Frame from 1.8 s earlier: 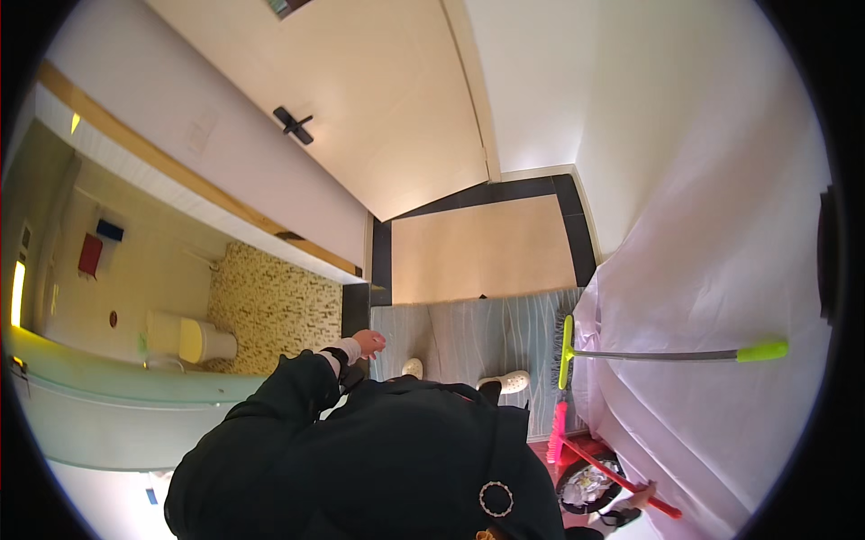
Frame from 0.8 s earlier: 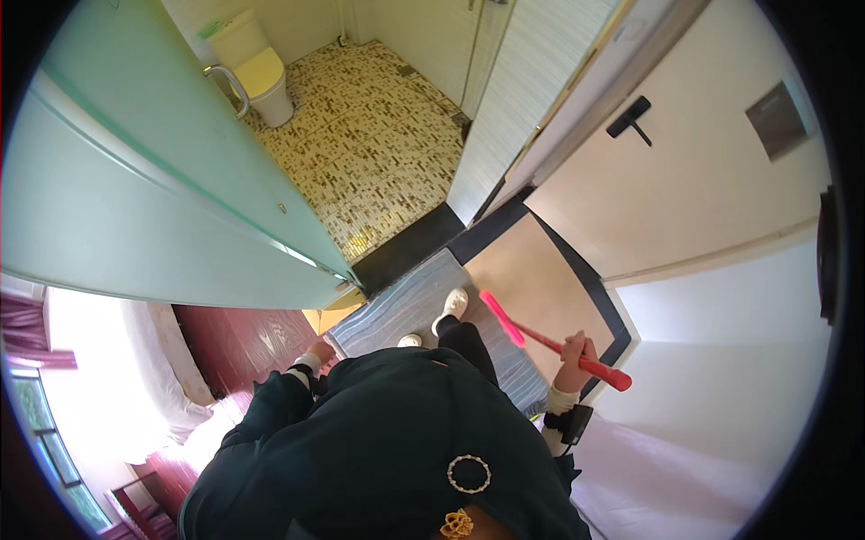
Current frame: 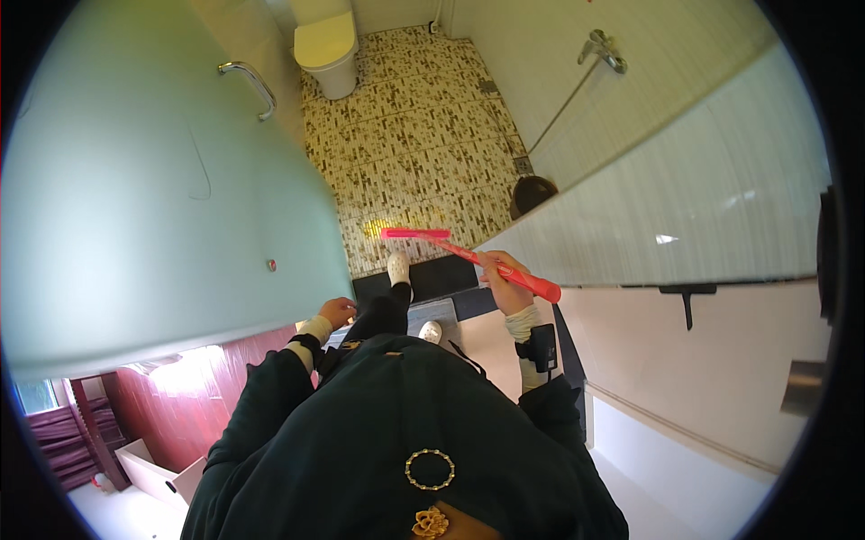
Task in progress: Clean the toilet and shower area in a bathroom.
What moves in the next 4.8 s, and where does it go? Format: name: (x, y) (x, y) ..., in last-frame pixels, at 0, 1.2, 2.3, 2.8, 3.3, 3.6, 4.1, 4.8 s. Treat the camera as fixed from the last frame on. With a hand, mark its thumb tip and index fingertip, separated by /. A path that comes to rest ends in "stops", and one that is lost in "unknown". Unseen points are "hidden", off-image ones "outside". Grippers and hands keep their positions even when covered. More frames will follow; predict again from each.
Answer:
pink broom with red handle: (466, 254) (523, 113) (552, 188) (563, 197) stops
left hand: (354, 309)/(353, 304) (316, 217)/(317, 220) (338, 187)/(337, 192) (335, 170)/(335, 175) (326, 108)/(326, 113) (317, 125)/(317, 133) (326, 95)/(327, 102) (316, 96)/(316, 105)
right hand: (484, 258)/(484, 259) (552, 111)/(554, 111) (557, 181)/(556, 184) (481, 138)/(477, 142) (465, 103)/(467, 108) (445, 85)/(446, 90) (371, 33)/(372, 38) (357, 50)/(359, 55)

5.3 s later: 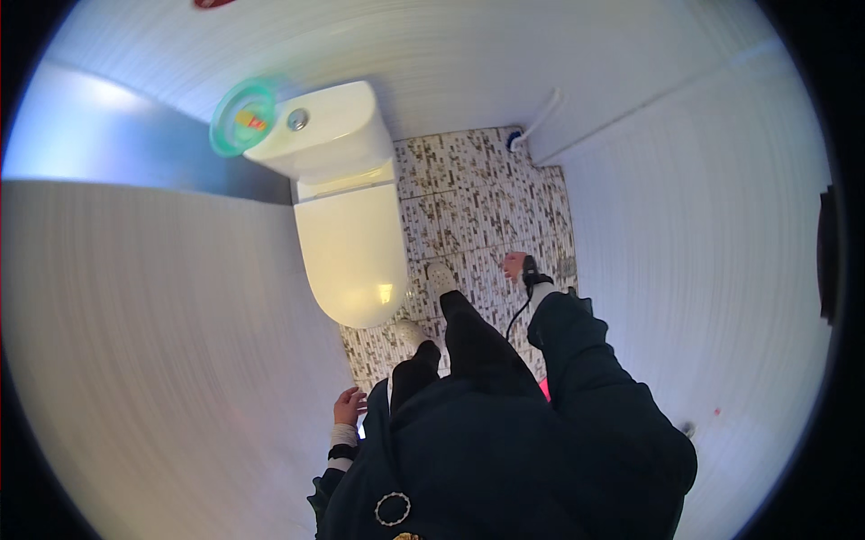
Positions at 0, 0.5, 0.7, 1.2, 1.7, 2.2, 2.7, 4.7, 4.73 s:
flexible metal shower hose: (611, 415) (611, 415) (611, 415) (611, 415) (611, 415) (613, 422) (590, 418) (530, 422) (537, 420)
left hand: (356, 393)/(355, 387) (352, 351)/(352, 343) (358, 366)/(358, 358) (366, 371)/(366, 362) (445, 415)/(443, 404) (405, 416)/(401, 409) (537, 442)/(536, 439) (486, 399)/(493, 398) (481, 410)/(487, 408)
right hand: (501, 259)/(499, 262) (557, 406)/(552, 404) (530, 430)/(525, 428) (571, 440)/(567, 437) (625, 445)/(633, 443) (616, 434)/(610, 430) (603, 447)/(599, 439) (564, 474)/(562, 471) (559, 472)/(557, 469)

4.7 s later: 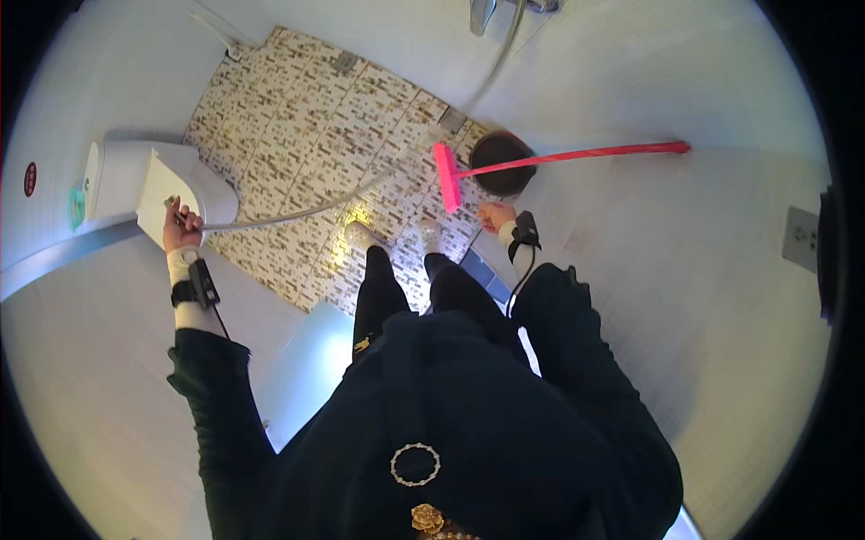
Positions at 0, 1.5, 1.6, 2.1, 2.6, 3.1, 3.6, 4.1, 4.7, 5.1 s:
pink broom with red handle: (543, 159) (543, 159) (543, 159) (543, 159) (543, 159) (543, 159) (543, 159) (543, 159) (543, 159) (525, 155)
flexible metal shower hose: (378, 180) (475, 218) (492, 224) (443, 179) (496, 204) (460, 186) (467, 192) (462, 194) (476, 189) (470, 186)
dark brown plastic bucket: (501, 163) (492, 160) (493, 160) (483, 172) (478, 182) (478, 172) (452, 175) (448, 170) (485, 158) (480, 160)
left hand: (168, 204)/(176, 199) (418, 304)/(419, 300) (418, 303)/(420, 301) (425, 296)/(426, 293) (435, 298)/(437, 298) (431, 295)/(432, 293) (431, 296)/(433, 294) (429, 294)/(431, 292) (431, 288)/(432, 287) (433, 286)/(435, 286)
right hand: (482, 202)/(479, 203) (507, 181)/(507, 182) (505, 181)/(506, 181) (505, 156)/(504, 159) (492, 160)/(493, 161) (506, 161)/(510, 159) (454, 168)/(458, 163) (441, 166)/(445, 164) (519, 160)/(522, 159) (515, 181)/(514, 181)

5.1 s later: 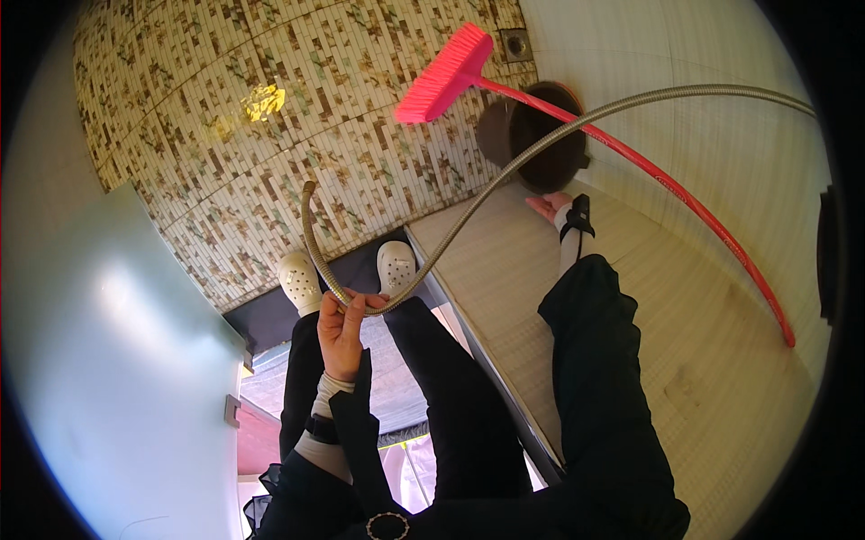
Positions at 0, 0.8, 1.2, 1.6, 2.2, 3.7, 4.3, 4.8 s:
pink broom with red handle: (599, 153) (588, 124) (461, 146) (256, 318) outside (255, 432) (426, 425) (344, 427)
flexible metal shower hose: (527, 155) (512, 150) (504, 284) (402, 344) outside outside (572, 488) outside
left hand: (358, 299)/(361, 299) (324, 306)/(327, 303) (249, 407)/(257, 403) (211, 456)/(217, 452) (170, 488)/(178, 485) outside/(168, 533) outside/(253, 527) outside/(199, 537)
right hand: (548, 192)/(543, 190) (622, 146)/(628, 138) (604, 207)/(615, 207) (520, 259)/(530, 233) (661, 122)/(644, 73) (404, 403)/(407, 381) (482, 501)/(484, 491) (452, 474)/(453, 456)

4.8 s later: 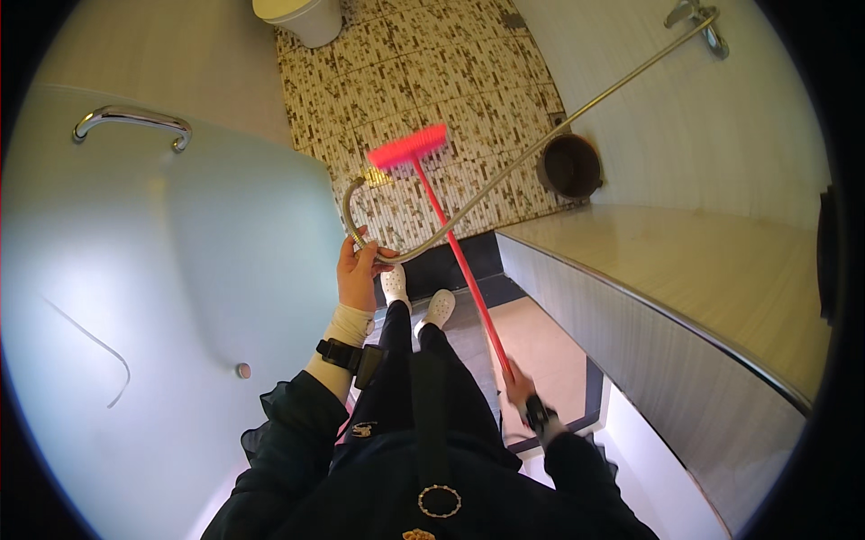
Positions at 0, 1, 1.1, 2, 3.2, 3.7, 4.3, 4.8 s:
pink broom with red handle: (456, 247) (393, 198) (382, 166) (355, 105) (429, 117) (493, 202) (513, 201) (541, 128)
flexible metal shower hose: (520, 162) (484, 113) (487, 103) (451, 72) (491, 73) (513, 76) (544, 79) (550, 96)
left hand: (372, 243)/(369, 229) (332, 191)/(326, 181) (338, 179)/(331, 171) (307, 147)/(299, 144) (334, 137)/(324, 126) (334, 126)/(340, 121) (378, 117)/(379, 111) (406, 109)/(405, 102)
right hand: (505, 369)/(508, 356) (453, 287)/(456, 270) (438, 244)/(441, 227) (397, 176)/(403, 168) (468, 194)/(471, 189) (537, 306)/(540, 305) (535, 325)/(535, 320) (532, 198)/(525, 200)

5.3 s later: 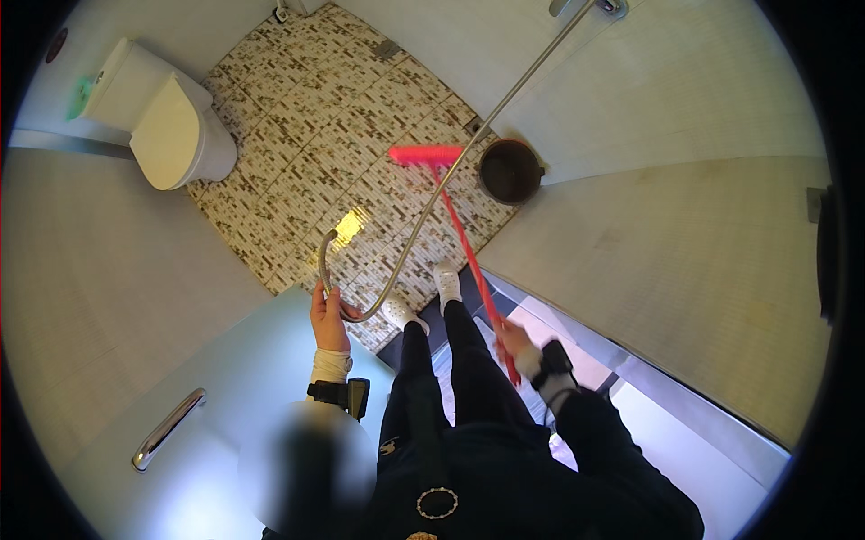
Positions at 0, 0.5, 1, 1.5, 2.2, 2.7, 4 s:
pink broom with red handle: (468, 248) (457, 247) (398, 107) (418, 98) (404, 89) (430, 105) (491, 171)
flexible metal shower hose: (449, 175) (454, 169) (430, 104) (438, 89) (433, 72) (442, 87) (473, 96)
left hand: (335, 289)/(332, 277) (315, 282)/(309, 266) (281, 227)/(280, 217) (292, 176)/(289, 169) (305, 157)/(302, 147) (299, 159)/(298, 150) (341, 139)/(341, 129)
right hand: (494, 322)/(491, 316) (503, 332)/(501, 321) (425, 162)/(421, 157) (436, 152)/(429, 157) (422, 137)/(418, 137) (436, 160)/(432, 164) (498, 239)/(495, 235)

